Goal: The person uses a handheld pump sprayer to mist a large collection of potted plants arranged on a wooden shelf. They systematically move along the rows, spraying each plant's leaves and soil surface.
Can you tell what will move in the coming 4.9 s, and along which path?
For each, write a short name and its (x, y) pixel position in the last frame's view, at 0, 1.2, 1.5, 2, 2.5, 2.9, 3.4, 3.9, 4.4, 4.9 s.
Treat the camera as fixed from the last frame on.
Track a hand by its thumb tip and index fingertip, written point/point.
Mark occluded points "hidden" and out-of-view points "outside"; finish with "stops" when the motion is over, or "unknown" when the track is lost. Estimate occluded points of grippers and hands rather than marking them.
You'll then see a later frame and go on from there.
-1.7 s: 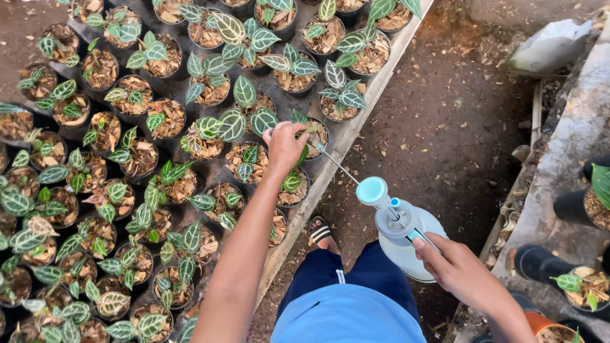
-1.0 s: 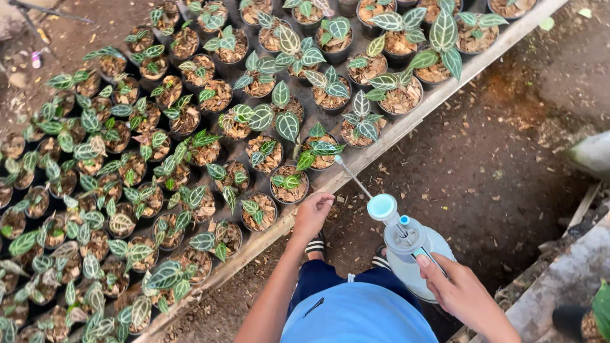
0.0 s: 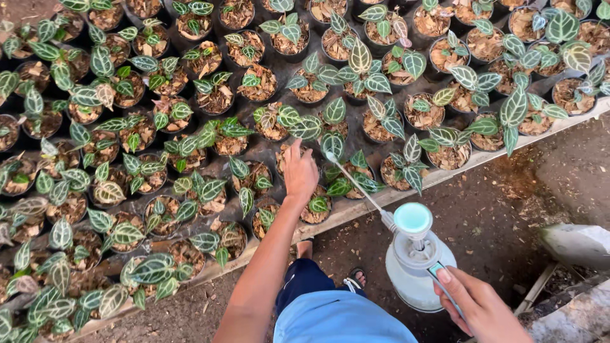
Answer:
white and teal pump sprayer: (417, 261) (413, 212) (435, 201) (462, 188) (413, 168) (409, 172) (394, 158) (367, 140) (373, 149) (366, 114)
left hand: (311, 161)/(311, 151) (327, 115)/(319, 92) (332, 119)/(326, 95) (316, 120)/(312, 102) (288, 109)/(292, 98) (317, 96)/(320, 92) (307, 74)/(314, 65) (302, 77)/(313, 68) (309, 65)/(303, 53) (276, 52)/(283, 46)
right hand: (439, 270)/(438, 292) (428, 218)/(424, 241) (446, 208)/(454, 232) (481, 193)/(483, 217) (430, 169)/(432, 194) (433, 170)/(427, 198) (412, 159)/(412, 187) (377, 134)/(380, 164) (389, 146)/(387, 174) (387, 111)/(386, 135)

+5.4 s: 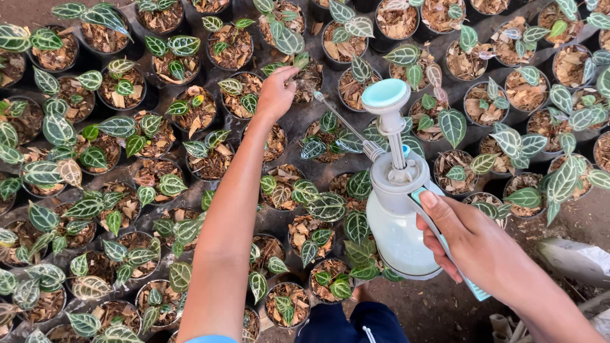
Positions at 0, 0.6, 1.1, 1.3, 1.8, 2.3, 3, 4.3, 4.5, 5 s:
white and teal pump sprayer: (402, 205) (422, 224) (472, 279) (485, 296) (509, 329) outside outside (468, 104) (449, 76) (405, 57)
left hand: (292, 85)/(297, 68) (311, 151)/(308, 135) (408, 261)/(409, 253) (417, 269)/(420, 263) (433, 295)/(433, 274) (408, 330)/(399, 312) outside (282, 70)/(283, 59) (287, 48)/(289, 41) (279, 48)/(278, 37)
right hand: (431, 199)/(428, 230) (465, 226)/(453, 251) outside/(515, 327) outside outside outside outside (504, 85)/(514, 119) (483, 41)/(491, 84) (429, 15)/(441, 58)

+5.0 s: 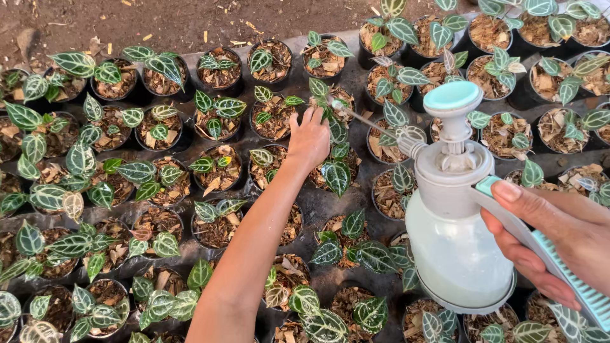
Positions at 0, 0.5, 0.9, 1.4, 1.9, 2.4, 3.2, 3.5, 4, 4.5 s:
white and teal pump sprayer: (459, 214) (465, 217) (469, 167) (422, 141) (447, 138) (419, 113) (463, 116) (511, 132) (531, 118) (524, 145)
left hand: (320, 137)/(322, 125) (326, 124)/(327, 109) (307, 95)/(310, 83) (315, 70)/(320, 54) (323, 71)/(340, 56) (317, 59)/(333, 42) (301, 80)/(312, 66) (326, 79)/(337, 64) (368, 64)/(374, 61) (386, 35)/(401, 20)
right hand: (502, 184)/(506, 232) (514, 182)/(515, 225) (531, 124)/(513, 173) (459, 83)/(459, 136) (503, 83)/(483, 131) (459, 54)/(448, 100) (533, 51)/(522, 90) (581, 73)/(567, 114) outside/(587, 100) (594, 103)/(569, 142)

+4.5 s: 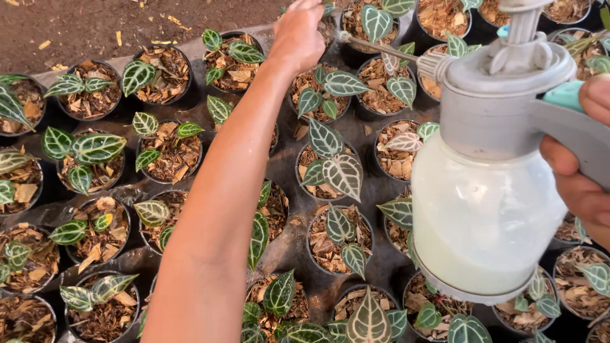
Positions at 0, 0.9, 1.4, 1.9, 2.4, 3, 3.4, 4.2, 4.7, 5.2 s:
white and teal pump sprayer: (493, 170) (524, 162) (493, 123) (497, 188) (492, 204) (482, 233) (498, 264) (509, 267) (516, 281) outside
right hand: (581, 116)/(550, 167) outside/(584, 147) (589, 67)/(566, 129) (572, 145)/(562, 203) unknown

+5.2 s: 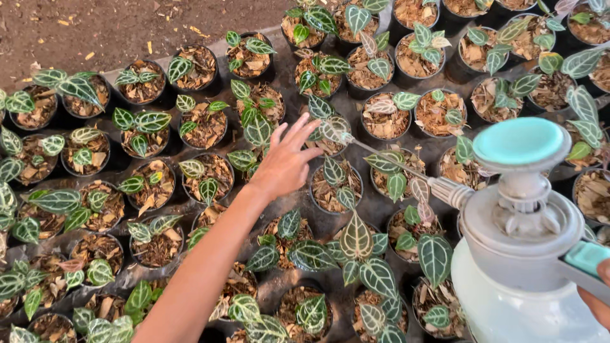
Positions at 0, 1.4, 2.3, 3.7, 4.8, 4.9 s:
white and teal pump sprayer: (524, 267) (455, 241) (515, 302) (489, 325) outside outside
left hand: (303, 165)/(321, 153) (312, 148)/(329, 125) (313, 183)/(322, 171) (323, 196)/(325, 176) outside outside
right hand: (579, 228)/(564, 267) (484, 214)/(499, 254) (577, 301)/(583, 327) (534, 336)/outside outside outside

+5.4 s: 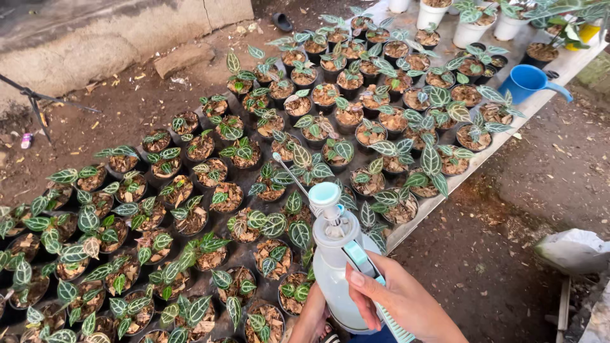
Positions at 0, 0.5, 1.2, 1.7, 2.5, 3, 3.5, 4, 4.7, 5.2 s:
white and teal pump sprayer: (341, 257) (396, 282) (497, 279) (461, 265) (376, 216) (388, 228) (372, 217) (379, 219) (373, 223) (398, 238)
left hand: (328, 274)/(341, 274) (339, 260)/(333, 247) (501, 204)/(482, 209) (488, 182)/(469, 183) (278, 154)/(277, 155) (314, 154)/(291, 151) (300, 160)/(286, 144) (305, 158)/(289, 142) (300, 161)/(287, 147) (307, 183)/(321, 175)
right hand: (352, 272)/(350, 284) (405, 297)/(402, 302) (478, 285)/(483, 290) (462, 261)/(468, 266) (392, 199)/(397, 228) (401, 222)/(406, 250) (386, 218)/(388, 240) (392, 214)/(395, 242) (385, 220)/(391, 247) (407, 234)/(413, 261)

